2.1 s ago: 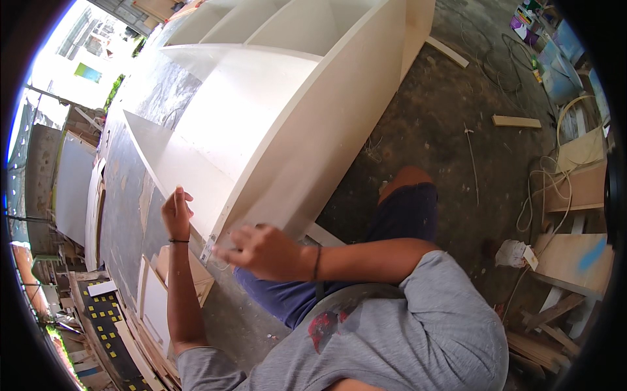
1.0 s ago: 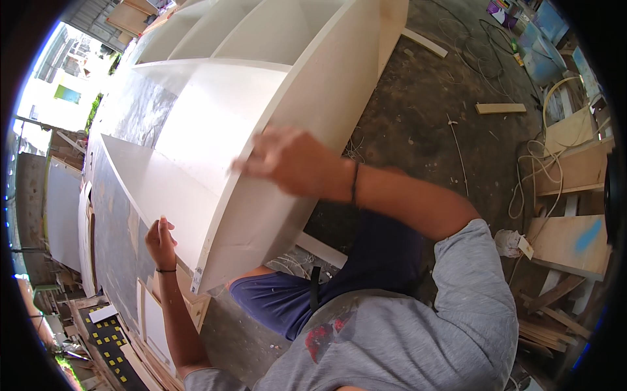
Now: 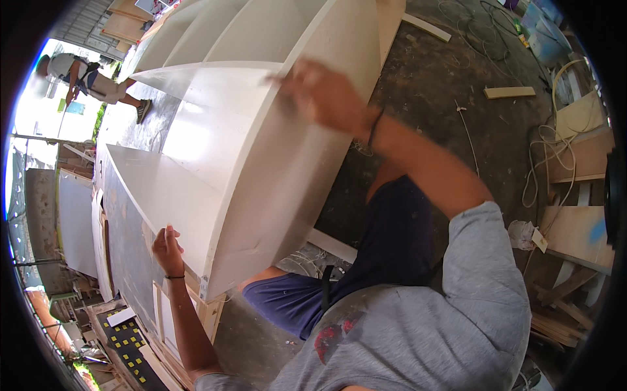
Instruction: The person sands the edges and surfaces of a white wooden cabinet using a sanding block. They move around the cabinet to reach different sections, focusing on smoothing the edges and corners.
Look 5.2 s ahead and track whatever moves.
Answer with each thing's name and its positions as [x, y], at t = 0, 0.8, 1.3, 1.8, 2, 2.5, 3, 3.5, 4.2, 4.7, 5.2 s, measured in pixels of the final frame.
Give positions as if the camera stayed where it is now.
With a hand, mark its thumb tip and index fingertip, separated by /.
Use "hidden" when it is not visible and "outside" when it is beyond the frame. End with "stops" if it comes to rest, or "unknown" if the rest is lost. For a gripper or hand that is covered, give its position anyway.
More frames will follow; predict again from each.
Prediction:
small metal scraper blade: [275, 82] [319, 28] [300, 48] [261, 107] [252, 110] [299, 53] [323, 26] [253, 157] [205, 324] [209, 281] [262, 124]
left hand: [167, 227]/[177, 238] [167, 222]/[175, 234] [166, 223]/[176, 235] [167, 223]/[177, 236] [167, 224]/[177, 236] [168, 224]/[178, 237] [169, 222]/[179, 235] [169, 221]/[180, 232] [176, 213]/[185, 223] [175, 215]/[180, 228] [174, 213]/[182, 216]
right hand: [295, 89]/[271, 78] [325, 50]/[308, 31] [318, 64]/[293, 47] [289, 109]/[260, 103] [285, 113]/[254, 109] [308, 69]/[290, 55] [327, 45]/[313, 27] [265, 187]/[238, 176] [228, 317]/[206, 315] [233, 283]/[203, 275] [275, 148]/[251, 129]

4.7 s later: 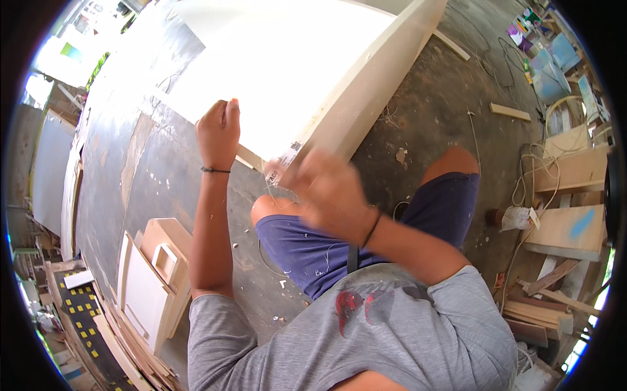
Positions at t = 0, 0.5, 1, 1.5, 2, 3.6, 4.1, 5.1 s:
small metal scraper blade: [273, 172] [383, 38] [398, 28] [394, 28] [402, 28] [392, 17] [397, 9] [390, 125]
left hand: [231, 101]/[227, 122] [228, 102]/[229, 114] [225, 99]/[229, 117] [225, 100]/[227, 118] [223, 101]/[226, 120] [217, 111]/[220, 131] [221, 109]/[224, 128] [301, 162]/[286, 150]
right hand: [301, 182]/[273, 157] [383, 60]/[374, 38] [395, 46]/[385, 26] [392, 45]/[387, 24] [396, 38]/[392, 19] [403, 29]/[384, 14] [404, 21]/[391, 6] [394, 140]/[383, 122]

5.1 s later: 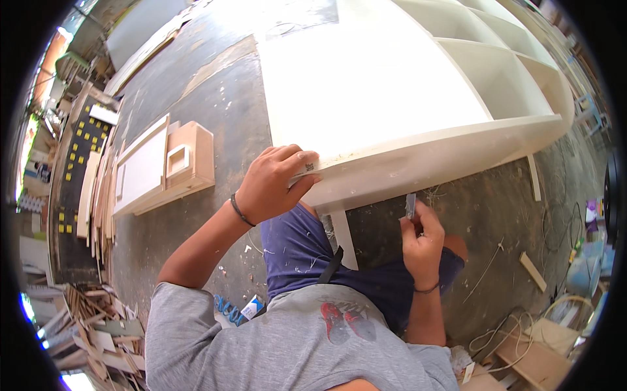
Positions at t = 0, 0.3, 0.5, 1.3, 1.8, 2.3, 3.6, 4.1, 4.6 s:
small metal scraper blade: [410, 206] [409, 208] [433, 203] [398, 234] [363, 253] [357, 229] [397, 157] [247, 189] hidden
left hand: [315, 179]/[312, 162] [345, 165]/[340, 152] [344, 166]/[345, 152] [291, 187]/[297, 164] [332, 123]/[325, 108] [331, 121]/[323, 106] [304, 96]/[294, 98] [307, 96]/[299, 100] [300, 88]/[294, 97]
right hand: [404, 220]/[407, 199] [403, 220]/[408, 204] [424, 214]/[432, 199] [384, 238]/[400, 223] [346, 254]/[363, 245] [342, 233]/[354, 226] [399, 173]/[401, 153] [278, 204]/[262, 182] [284, 205]/[268, 178]

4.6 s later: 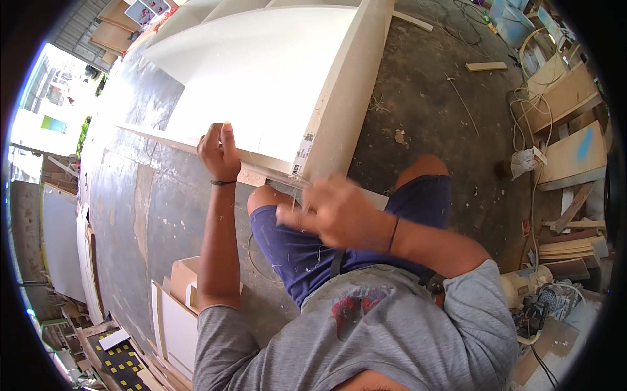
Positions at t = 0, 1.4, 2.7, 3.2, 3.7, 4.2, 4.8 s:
left hand: [225, 125]/[227, 138] [217, 130]/[223, 137] [216, 131]/[224, 136] [216, 131]/[223, 136] [215, 133]/[222, 137] [217, 133]/[223, 136] [220, 131]/[226, 134]
right hand: [318, 197]/[286, 192] [323, 177]/[293, 163] [329, 141]/[310, 120] [318, 165]/[294, 149] [321, 145]/[300, 124] [319, 157]/[297, 143] [314, 185]/[284, 179]

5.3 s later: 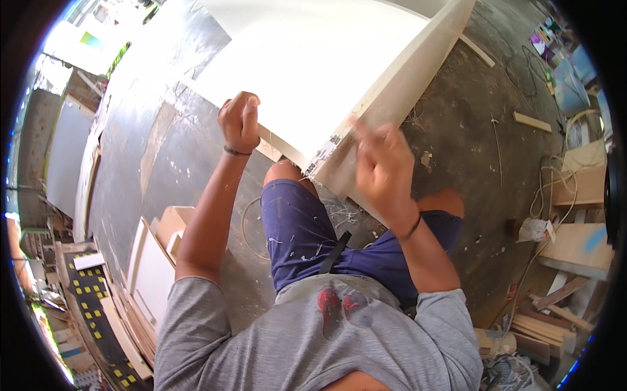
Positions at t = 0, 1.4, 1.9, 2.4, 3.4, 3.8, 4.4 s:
small metal scraper blade: hidden [364, 131] [360, 138] [340, 145] [351, 143] [385, 99] [350, 121]
right hand: [353, 160]/[336, 135] [365, 146]/[354, 121] [357, 152]/[351, 124] [342, 171]/[329, 148] [347, 171]/[337, 144] [384, 122]/[372, 94] [365, 143]/[343, 120]

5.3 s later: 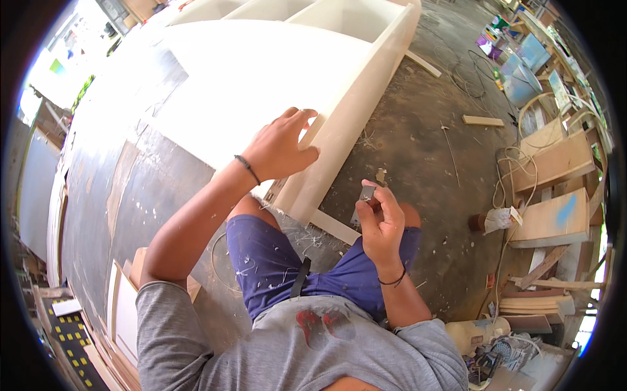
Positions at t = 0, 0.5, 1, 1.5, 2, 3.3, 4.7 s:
small metal scraper blade: [365, 197] [390, 155] [361, 76] [416, 244] [572, 248] [501, 34] [463, 38]
left hand: [313, 148]/[312, 115] [338, 104]/[330, 99] [299, 176]/[297, 143] [290, 195]/[282, 172] [295, 212]/[278, 207] [411, 30]/[400, 31] [414, 15]/[408, 14]
right hand: [359, 203]/[362, 184] [389, 152]/[392, 143] [367, 90]/[357, 74] [413, 241]/[412, 237] [569, 246]/[568, 240] [501, 32]/[496, 33] [464, 36]/[460, 39]

